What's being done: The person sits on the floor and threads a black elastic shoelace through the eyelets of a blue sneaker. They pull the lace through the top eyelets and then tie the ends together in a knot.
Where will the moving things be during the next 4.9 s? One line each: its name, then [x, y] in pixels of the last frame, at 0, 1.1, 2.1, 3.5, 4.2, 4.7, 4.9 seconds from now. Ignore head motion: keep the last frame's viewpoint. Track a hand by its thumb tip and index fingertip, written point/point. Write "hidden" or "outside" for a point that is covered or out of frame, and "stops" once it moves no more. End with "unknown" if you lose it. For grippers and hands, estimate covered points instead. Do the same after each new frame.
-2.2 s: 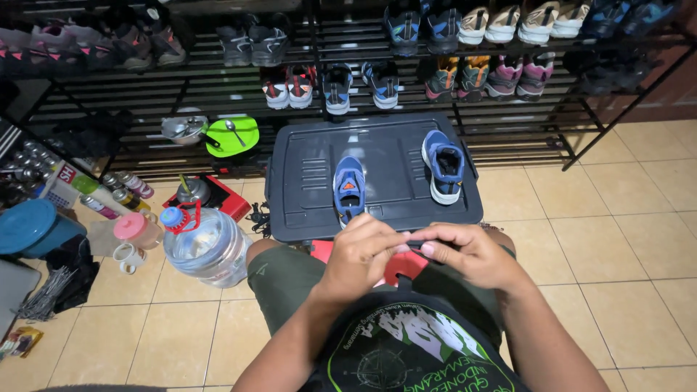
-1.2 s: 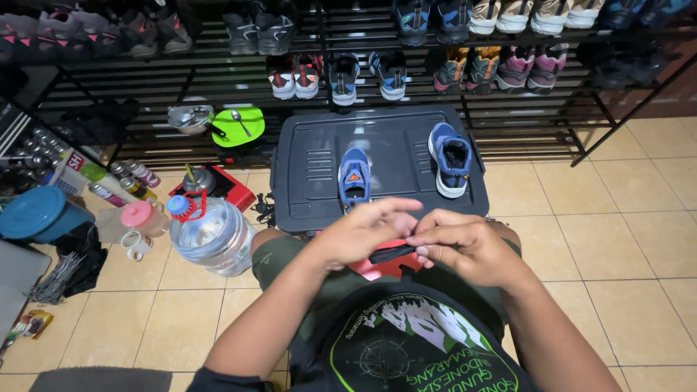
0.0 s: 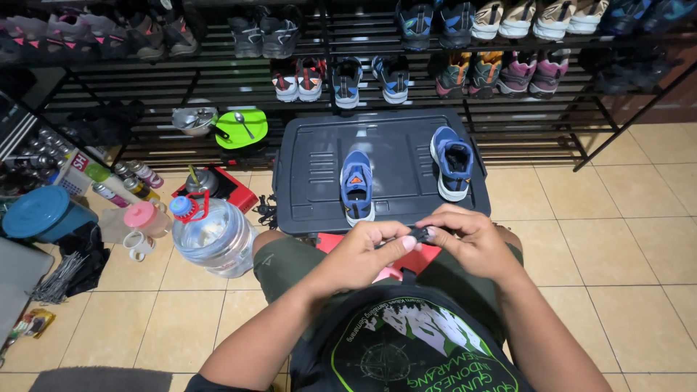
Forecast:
black shoelace: [417, 234] [416, 232] [400, 219] [409, 232] [414, 234] [401, 228] [410, 254]
left hand: [416, 243]/[422, 252] [405, 239]/[415, 233] [399, 224]/[401, 216] [408, 238]/[413, 226] [410, 242]/[410, 236] [402, 235]/[402, 225] [411, 263]/[417, 256]
right hand: [424, 231]/[416, 228] [411, 256]/[405, 258] [405, 258]/[405, 275] [411, 237]/[408, 235] [414, 237]/[419, 247] [415, 264]/[413, 274] [426, 230]/[427, 242]

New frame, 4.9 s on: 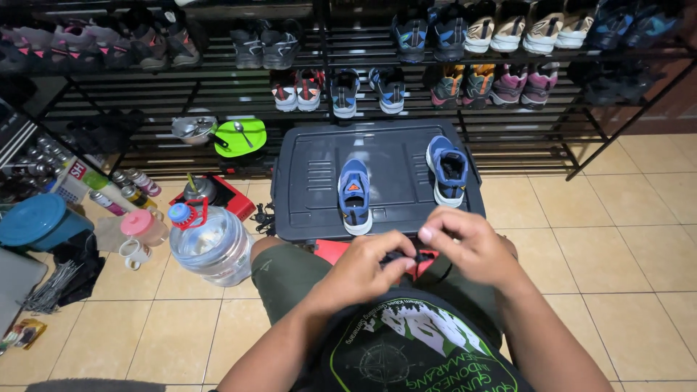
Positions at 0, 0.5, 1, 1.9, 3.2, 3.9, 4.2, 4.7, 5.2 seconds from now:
black shoelace: [407, 256] [413, 237] [409, 230] [415, 243] [418, 239] [400, 232] [420, 258] [413, 241] [418, 231]
left hand: [408, 265]/[414, 258] [411, 248]/[414, 236] [404, 241]/[402, 229] [398, 243]/[410, 240] [405, 245]/[409, 241] [390, 237]/[394, 227] [407, 259]/[413, 260] [398, 242]/[406, 235] [406, 238]/[408, 225]
right hand: [423, 232]/[423, 245] [410, 254]/[404, 227] [404, 242]/[408, 241] [407, 257]/[410, 269] [417, 243]/[413, 234] [423, 271]/[418, 283] [420, 233]/[415, 244] [424, 235]/[413, 233] [414, 237]/[409, 225]

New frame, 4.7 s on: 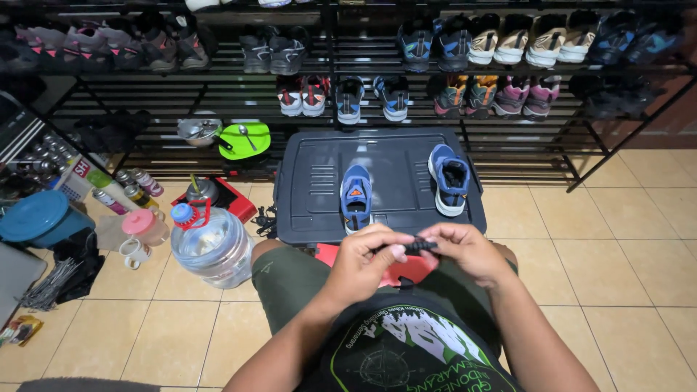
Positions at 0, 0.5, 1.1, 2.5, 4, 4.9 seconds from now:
black shoelace: [416, 246] [421, 236] [414, 231] [408, 232] [417, 251] [412, 231]
left hand: [402, 246]/[410, 239] [410, 243]/[412, 230] [401, 239]/[402, 232] [394, 233]/[397, 224] [401, 260]/[407, 252] [395, 240]/[400, 226]
right hand: [426, 241]/[416, 239] [417, 242]/[412, 230] [412, 249]/[409, 254] [419, 244]/[420, 215] [443, 251]/[433, 256] [436, 255]/[435, 247]

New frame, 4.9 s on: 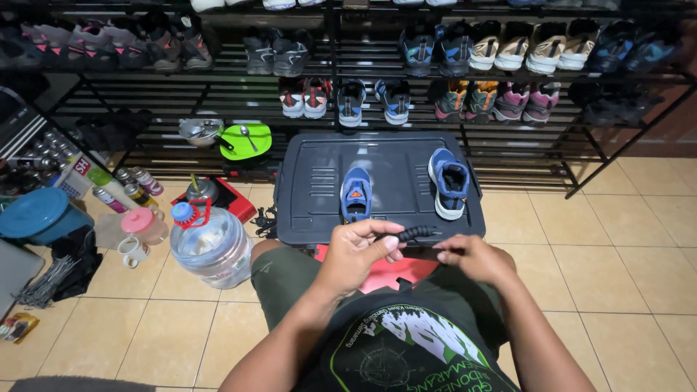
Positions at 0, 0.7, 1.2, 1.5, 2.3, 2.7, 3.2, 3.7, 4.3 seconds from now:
black shoelace: [412, 233] [423, 239] [415, 230] [418, 247] [424, 242] [417, 229] [403, 224] [426, 267] [423, 231]
left hand: [396, 241]/[400, 227] [401, 231]/[413, 239] [404, 243]/[402, 233] [400, 252]/[404, 242] [405, 249]/[413, 236] [405, 246]/[405, 231] [390, 236]/[385, 225] [409, 265]/[419, 261] [405, 242]/[408, 227]
right hand: [435, 258]/[434, 250] [423, 243]/[417, 235] [411, 257]/[409, 265] [438, 265]/[429, 271] [417, 259]/[410, 226] [418, 237]/[415, 240] [411, 272]/[411, 289] [420, 238]/[412, 243] [411, 242]/[406, 226]

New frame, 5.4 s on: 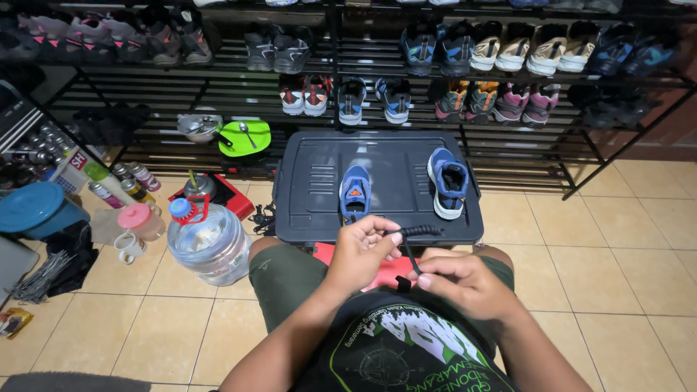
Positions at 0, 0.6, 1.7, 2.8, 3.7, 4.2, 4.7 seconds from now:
black shoelace: [414, 231] [426, 255] [429, 234] [435, 258] [413, 228] [420, 253] [422, 252]
left hand: [398, 237]/[398, 227] [411, 248]/[412, 249] [404, 239]/[408, 234] [411, 260]/[423, 254] [395, 234]/[394, 221] [400, 249]/[412, 243] [398, 243]/[411, 237]
right hand: [416, 279]/[413, 286] [412, 254]/[408, 258] [420, 240]/[414, 229] [422, 226]/[417, 224] [412, 267]/[409, 280] [456, 220]/[439, 218] [416, 240]/[415, 213]

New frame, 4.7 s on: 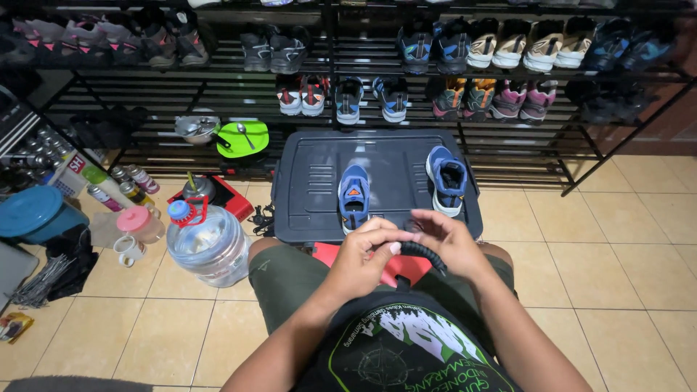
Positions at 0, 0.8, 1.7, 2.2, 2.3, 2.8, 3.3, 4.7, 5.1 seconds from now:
black shoelace: [420, 250] [407, 236] [422, 230] [415, 239] [414, 237] [412, 239] [413, 223] [408, 226] [402, 226]
left hand: [396, 242]/[409, 235] [381, 233]/[399, 222] [391, 236]/[404, 224] [398, 247]/[405, 230] [396, 242]/[403, 225] [390, 239]/[406, 231] [396, 231]/[398, 215] [402, 246]/[406, 230] [397, 242]/[400, 232]
right hand: [415, 239]/[413, 211] [413, 267]/[405, 270] [409, 233]/[406, 243] [402, 249]/[403, 255] [400, 252]/[400, 253] [411, 272]/[401, 271] [411, 240]/[411, 237] [411, 234]/[409, 230] [401, 238]/[402, 236]

